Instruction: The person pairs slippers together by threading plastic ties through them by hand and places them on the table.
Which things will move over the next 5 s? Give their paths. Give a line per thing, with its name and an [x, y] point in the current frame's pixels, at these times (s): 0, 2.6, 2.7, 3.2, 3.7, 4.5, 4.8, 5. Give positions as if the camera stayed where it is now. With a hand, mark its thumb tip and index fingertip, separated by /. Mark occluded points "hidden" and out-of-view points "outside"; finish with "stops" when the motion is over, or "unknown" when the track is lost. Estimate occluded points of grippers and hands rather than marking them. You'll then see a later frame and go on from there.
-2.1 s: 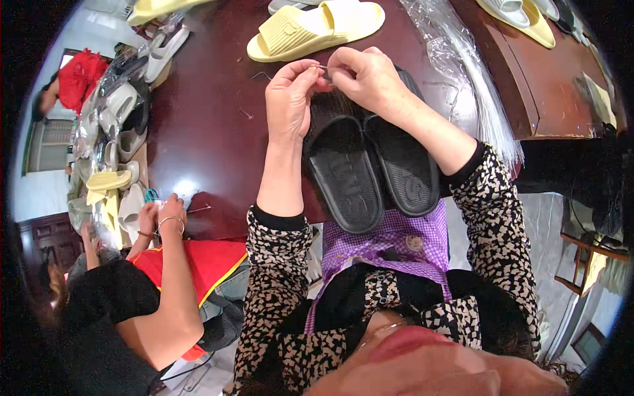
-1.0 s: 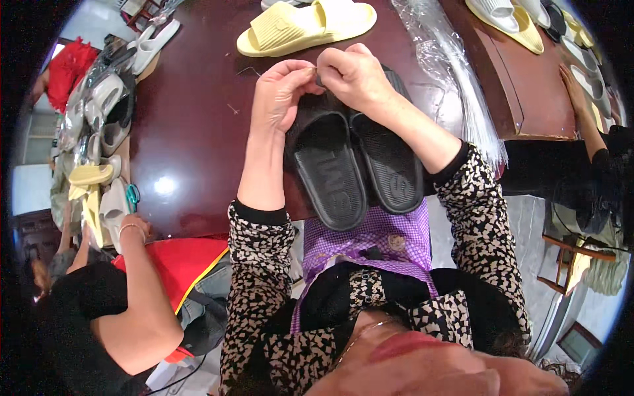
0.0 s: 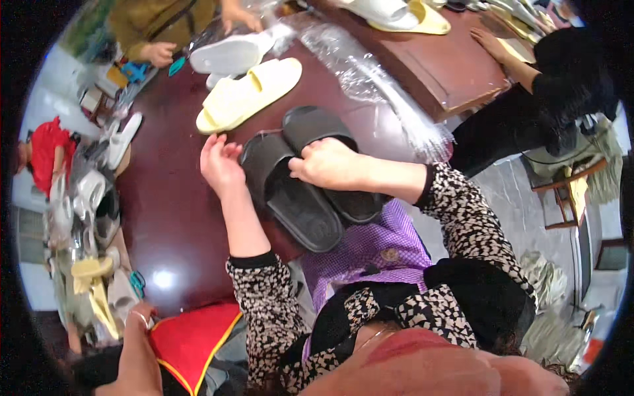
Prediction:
yellow slipper: [248, 95] [248, 95] [248, 95] [248, 95] [230, 101] [186, 182] [232, 169] [222, 170]
yellow slipper: hidden hidden hidden hidden hidden [289, 69] [279, 148] [279, 148]

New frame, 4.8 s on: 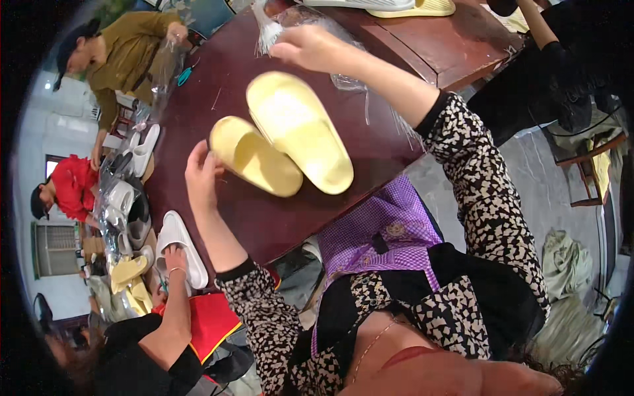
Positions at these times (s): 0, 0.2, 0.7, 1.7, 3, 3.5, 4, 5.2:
yellow slipper: [256, 156] [244, 158] [220, 162] [220, 162] [220, 162] [220, 162] [220, 162] [223, 157]
yellow slipper: [299, 131] [299, 131] [279, 156] [257, 138] [257, 138] [257, 138] [257, 138] [273, 136]
thin clear plastic tie: hidden hidden hidden hidden [302, 132] [273, 184] [285, 175] [264, 136]
left hand: [208, 155]/[207, 147] [219, 153]/[214, 144] [269, 152]/[269, 147] [304, 144]/[300, 129] [277, 132]/[281, 134] [249, 169]/[253, 170] [281, 179]/[286, 179] [262, 155]/[260, 153]
right hand: [278, 45]/[283, 44] [322, 50]/[324, 44] [361, 79]/[363, 81] [366, 87]/[361, 81] [351, 80]/[337, 69] [333, 76]/[315, 66] [302, 159]/[287, 157] [285, 123]/[287, 121]

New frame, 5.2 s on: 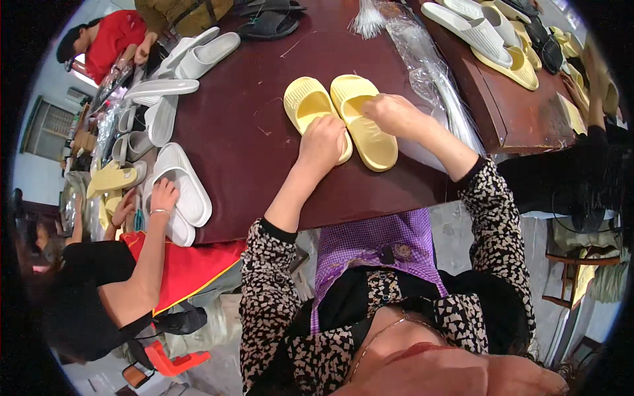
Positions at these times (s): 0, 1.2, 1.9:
thin clear plastic tie: [352, 117] [295, 63] [313, 54]
left hand: [344, 132]/[342, 129] [340, 121]/[336, 119] [320, 108]/[321, 98]
right hand: [373, 117]/[374, 116] [305, 70]/[305, 70] [313, 60]/[313, 62]

